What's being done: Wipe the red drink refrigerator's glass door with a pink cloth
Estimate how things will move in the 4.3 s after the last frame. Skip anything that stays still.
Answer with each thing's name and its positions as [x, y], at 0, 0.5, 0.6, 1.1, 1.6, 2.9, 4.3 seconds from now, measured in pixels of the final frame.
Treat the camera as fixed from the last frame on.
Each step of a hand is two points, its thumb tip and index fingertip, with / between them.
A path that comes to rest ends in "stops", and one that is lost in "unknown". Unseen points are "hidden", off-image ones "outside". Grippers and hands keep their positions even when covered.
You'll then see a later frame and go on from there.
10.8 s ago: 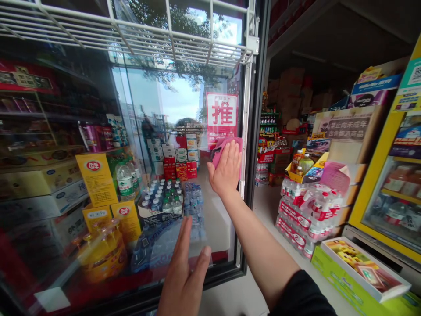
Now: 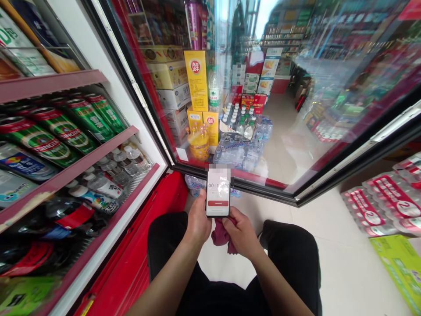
left hand: [203, 187]/[212, 189] [202, 186]/[212, 188] [202, 186]/[212, 188] [221, 204]/[219, 191] [221, 208]/[221, 194] [213, 197]/[215, 191] [202, 190]/[209, 193]

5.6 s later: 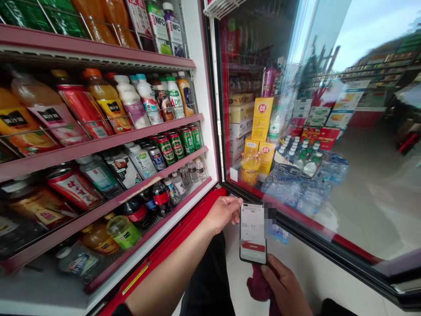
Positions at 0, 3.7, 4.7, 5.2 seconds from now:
pink cloth: [261, 285] [273, 259] [268, 247] [294, 232]
left hand: [246, 198]/[241, 213] [255, 232]/[254, 242] [269, 231]/[270, 233] [300, 217]/[303, 217]
right hand: [260, 261]/[252, 257] [281, 248]/[277, 251] [289, 254]/[292, 249] [301, 233]/[306, 216]

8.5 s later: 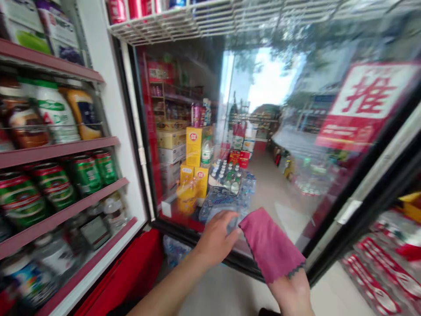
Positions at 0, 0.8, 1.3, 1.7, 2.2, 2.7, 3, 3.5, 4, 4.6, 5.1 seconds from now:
pink cloth: [270, 245] [330, 133] [276, 117] [232, 106] [184, 108] [153, 119] [157, 125] [207, 142] [264, 150] [327, 150] [333, 116]
left hand: [240, 228]/[242, 217] [236, 194]/[233, 178] [204, 184]/[199, 163] [181, 188]/[175, 166] [160, 190]/[152, 169] [143, 191]/[134, 170] [153, 190]/[143, 170] [183, 195]/[174, 173] [215, 199]/[207, 177] [223, 200]/[216, 176] [208, 195]/[200, 174]
right hand: [286, 235]/[281, 223] [306, 146]/[336, 125] [257, 130]/[275, 109] [217, 122]/[224, 100] [174, 125]/[172, 104] [144, 136]/[140, 117] [151, 143]/[145, 126] [196, 159]/[193, 141] [247, 165]/[249, 147] [304, 160]/[330, 141] [311, 126]/[346, 102]

